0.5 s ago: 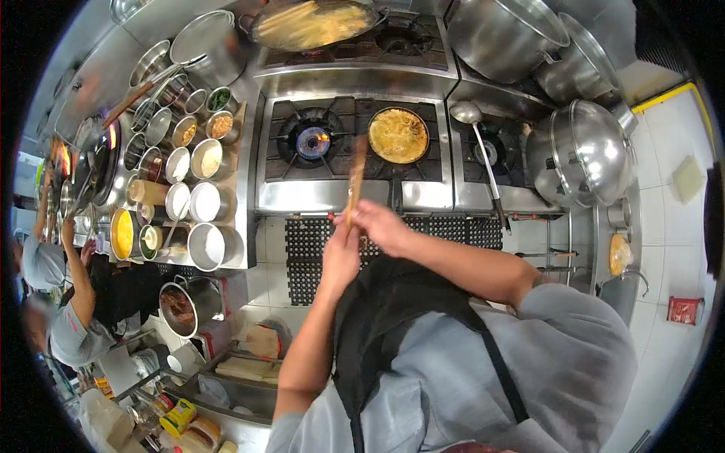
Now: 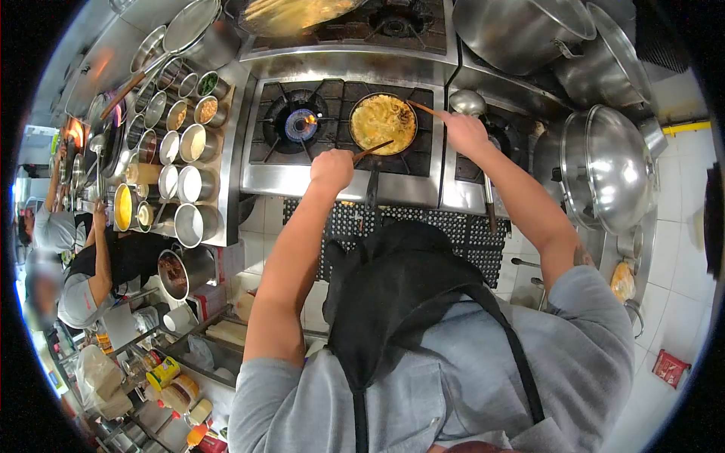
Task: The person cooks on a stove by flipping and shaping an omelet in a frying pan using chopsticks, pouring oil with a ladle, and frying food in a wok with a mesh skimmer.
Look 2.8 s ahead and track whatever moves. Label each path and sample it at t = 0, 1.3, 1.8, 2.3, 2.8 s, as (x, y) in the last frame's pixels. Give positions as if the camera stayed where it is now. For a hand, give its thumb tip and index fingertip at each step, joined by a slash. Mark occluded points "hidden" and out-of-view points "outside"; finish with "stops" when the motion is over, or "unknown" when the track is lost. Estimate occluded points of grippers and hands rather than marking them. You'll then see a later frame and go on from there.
long wooden chopstick: (362, 154) (362, 149) (342, 147) (277, 199) (180, 256)
long wooden chopstick: (433, 112) (429, 116) (433, 121) (278, 197) (180, 256)
left hand: (346, 162)/(348, 160) (338, 151)/(335, 152) (326, 156)/(323, 161) (297, 227)/(300, 225) (189, 268)/(190, 267)
right hand: (456, 128)/(444, 114) (447, 127)/(446, 124) (457, 136)/(455, 132) (317, 244)/(313, 239) (291, 281)/(286, 266)

